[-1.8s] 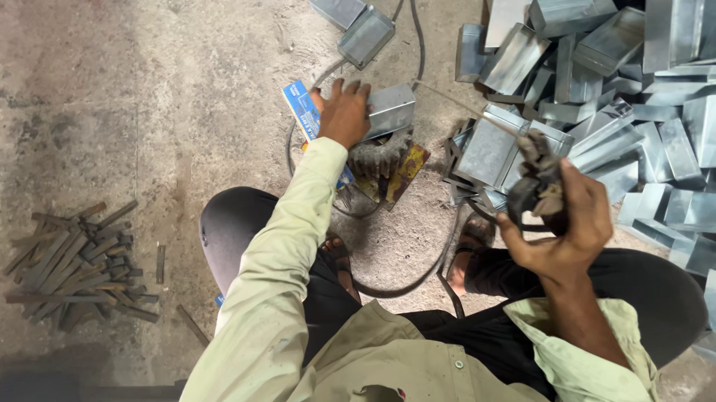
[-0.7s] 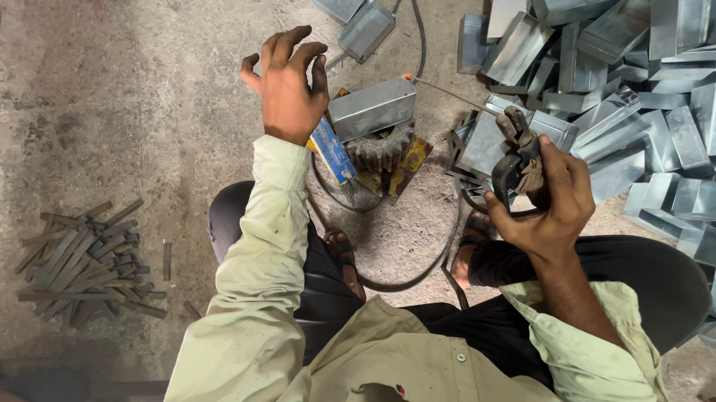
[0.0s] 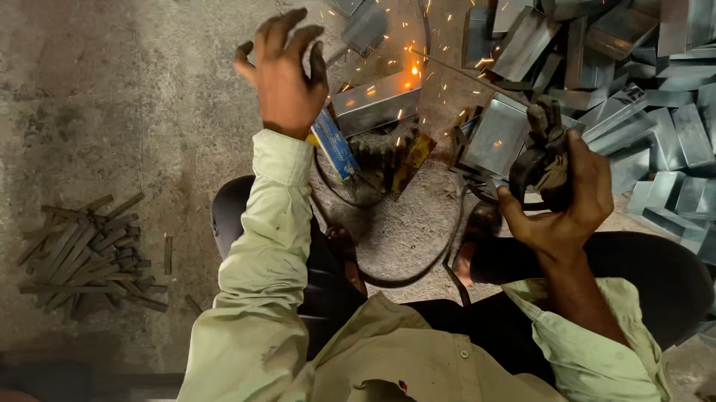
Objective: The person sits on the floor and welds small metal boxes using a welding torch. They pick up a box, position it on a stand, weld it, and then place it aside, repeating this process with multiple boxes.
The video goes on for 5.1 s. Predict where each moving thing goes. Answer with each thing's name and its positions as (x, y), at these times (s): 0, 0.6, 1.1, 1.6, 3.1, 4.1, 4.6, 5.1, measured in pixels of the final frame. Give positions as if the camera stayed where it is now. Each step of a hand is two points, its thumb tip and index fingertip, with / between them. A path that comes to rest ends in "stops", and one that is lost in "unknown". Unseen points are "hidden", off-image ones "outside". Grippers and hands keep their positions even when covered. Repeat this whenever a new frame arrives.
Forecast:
welding electrode holder with rod: (544, 151) (460, 176) (454, 174) (451, 168) (671, 150) (680, 129) (701, 152) (676, 147)
small galvanized metal box: (376, 104) (376, 104) (376, 104) (376, 104) (398, 112) (407, 198) hidden hidden
small galvanized metal box: (494, 135) (494, 135) (494, 135) (494, 135) (494, 135) (494, 135) (494, 135) (476, 130)
left hand: (315, 49)/(320, 30) (241, 40)/(221, 19) (240, 29)/(208, 7) (235, 36)/(208, 13) (383, 114)/(385, 102) (387, 201)/(399, 171) (463, 53)/(452, 30) (446, 110)/(450, 106)
right hand: (503, 183)/(571, 135) (440, 204)/(473, 146) (435, 202)/(469, 150) (435, 200)/(469, 143) (609, 167)/(704, 140) (643, 142)/(707, 114) (695, 158)/outside (663, 148)/(698, 130)

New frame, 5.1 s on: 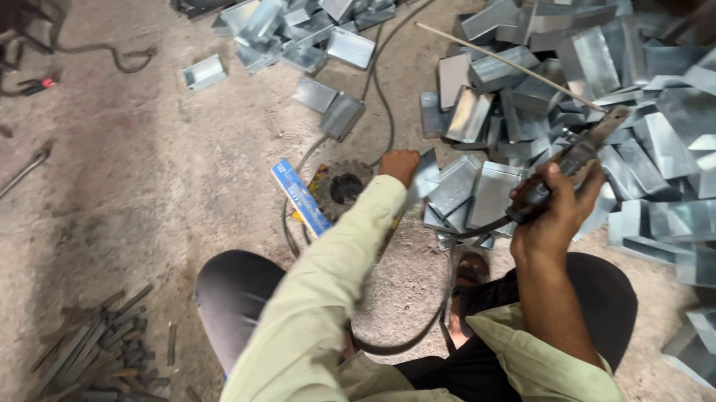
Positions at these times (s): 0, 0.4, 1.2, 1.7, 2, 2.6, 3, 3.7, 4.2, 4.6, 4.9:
welding electrode holder with rod: (568, 165) (510, 169) (464, 202) (466, 196) (462, 195) (461, 188) (463, 185) (371, 202) (369, 198) stops
small galvanized metal box: (423, 175) (344, 184) (332, 171) (332, 164) (334, 163) (331, 163) stops
left hand: (408, 163)/(411, 159) (343, 190)/(347, 177) (340, 193)/(335, 168) (348, 184)/(336, 163) (342, 187)/(337, 163) (339, 185)/(338, 162) (346, 187)/(338, 164) (352, 185)/(340, 168) (350, 186)/(339, 161) stops
right hand: (555, 168)/(584, 149) (486, 187)/(527, 152) (454, 240)/(479, 186) (456, 232)/(483, 182) (454, 231)/(481, 180) (446, 226)/(477, 177) (440, 222)/(486, 168) (368, 231)/(373, 181) (367, 228)/(374, 177) (367, 229)/(377, 179) (372, 226)/(379, 177)

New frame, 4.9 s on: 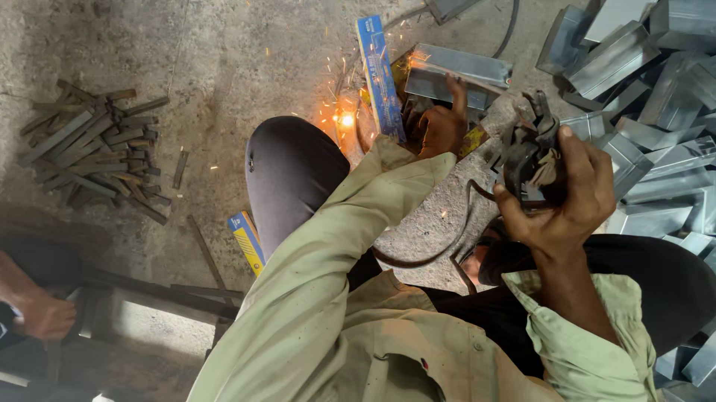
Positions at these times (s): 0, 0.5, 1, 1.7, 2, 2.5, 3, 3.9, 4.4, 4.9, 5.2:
welding electrode holder with rod: (533, 151) (534, 146) (648, 144) (714, 174) (684, 184) (629, 171) (624, 164) (623, 164) (623, 164) (625, 163) (640, 164)
small galvanized metal box: (458, 77) (461, 74) (459, 77) (434, 87) (450, 80) stops
left hand: (444, 110)/(454, 79) (456, 117)/(452, 79) (459, 97)/(457, 79) (428, 117)/(437, 106) (433, 71)/(451, 59) (440, 54)/(456, 24) (429, 17)/outside outside outside outside outside
right hand: (503, 181)/(563, 133) (504, 178)/(567, 129) (573, 185)/(691, 149) (618, 205)/outside (606, 206)/outside (574, 196)/(663, 169) (574, 196)/(665, 160) (570, 192)/(656, 157) (569, 189)/(654, 159) (575, 190)/(660, 156) (573, 186)/(677, 157)

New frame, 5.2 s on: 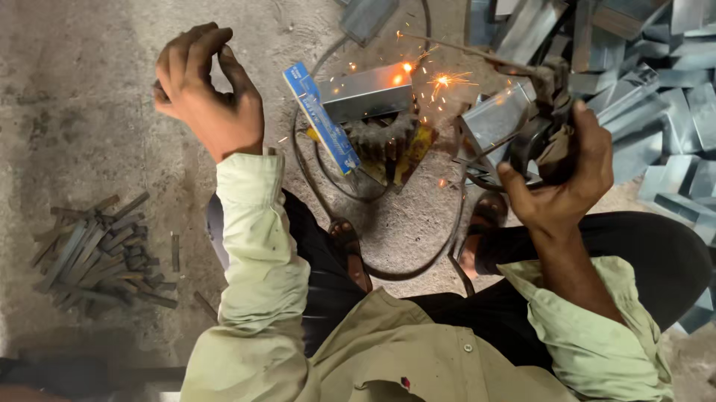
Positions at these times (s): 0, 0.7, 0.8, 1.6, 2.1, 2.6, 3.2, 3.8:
welding electrode holder with rod: (548, 125) (432, 151) (430, 149) (456, 127) (489, 116) (496, 111) (398, 214) (438, 169)
left hand: (228, 53)/(231, 36) (192, 70)/(183, 64) (194, 71)/(186, 65) (200, 73)/(191, 69) (206, 74)/(197, 69) (210, 75)/(201, 66) (212, 70)/(204, 63) (214, 67)/(209, 60)
right hand: (501, 162)/(576, 110) (419, 184)/(445, 127) (420, 182)/(443, 126) (435, 161)/(473, 106) (470, 148)/(511, 95) (481, 141)/(494, 116) (424, 229)/(395, 219) (427, 199)/(445, 148)

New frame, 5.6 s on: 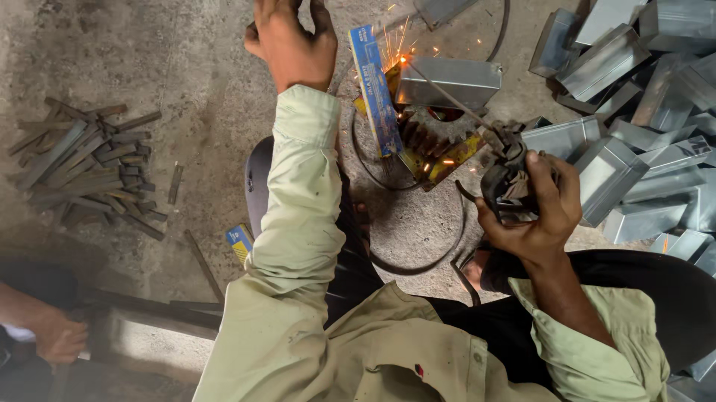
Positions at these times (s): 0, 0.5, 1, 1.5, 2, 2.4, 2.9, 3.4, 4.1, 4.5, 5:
welding electrode holder with rod: (510, 176) (507, 178) outside outside outside outside outside (708, 190) (633, 208) (630, 195) (690, 200)
small galvanized metal box: (449, 84) (449, 84) (472, 99) (475, 122) (527, 66) (573, 16) outside outside hidden hidden hidden
small galvanized metal box: (562, 140) (562, 140) (562, 140) (562, 140) (562, 140) (552, 146) (467, 95) (454, 94) (456, 88) stops
left hand: (314, 6)/outside (317, 7)/outside (451, 89)/(461, 43) (450, 134)/(465, 113) outside (569, 167)/(569, 158) (451, 89)/(460, 74) (448, 108)/(455, 92) (450, 114)/(458, 85) stops
right hand: (485, 198)/(531, 153) (481, 203)/(529, 160) (677, 203)/outside outside outside outside outside (636, 202)/outside (585, 224)/(668, 193) (584, 220)/(663, 189) (666, 202)/outside

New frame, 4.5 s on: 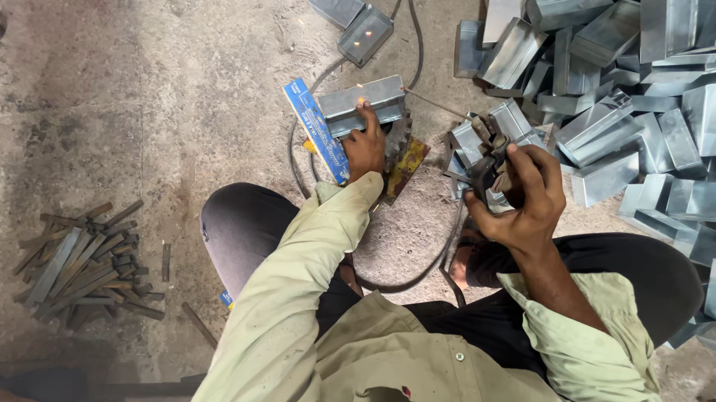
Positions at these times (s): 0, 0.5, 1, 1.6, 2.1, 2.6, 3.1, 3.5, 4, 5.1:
welding electrode holder with rod: (493, 159) (561, 147) (505, 167) (495, 168) (499, 163) (498, 161) (455, 174) (414, 177) (416, 172) (421, 169)
left hand: (363, 133)/(361, 104) (366, 135)/(364, 104) (372, 147)/(371, 134) (375, 143)/(371, 138) (371, 145)/(381, 108) (373, 133)/(361, 112) (377, 138)/(368, 114) (379, 139)/(369, 116) (377, 137)/(367, 116) (384, 138)/(369, 113)
right hand: (472, 191)/(511, 146) (540, 155)/(590, 125) (481, 194)/(522, 151) (476, 198)/(512, 153) (480, 195)/(516, 151) (481, 191)/(515, 147) (437, 201)/(468, 153) (403, 206)/(423, 157) (408, 204)/(426, 153) (411, 201)/(430, 151)

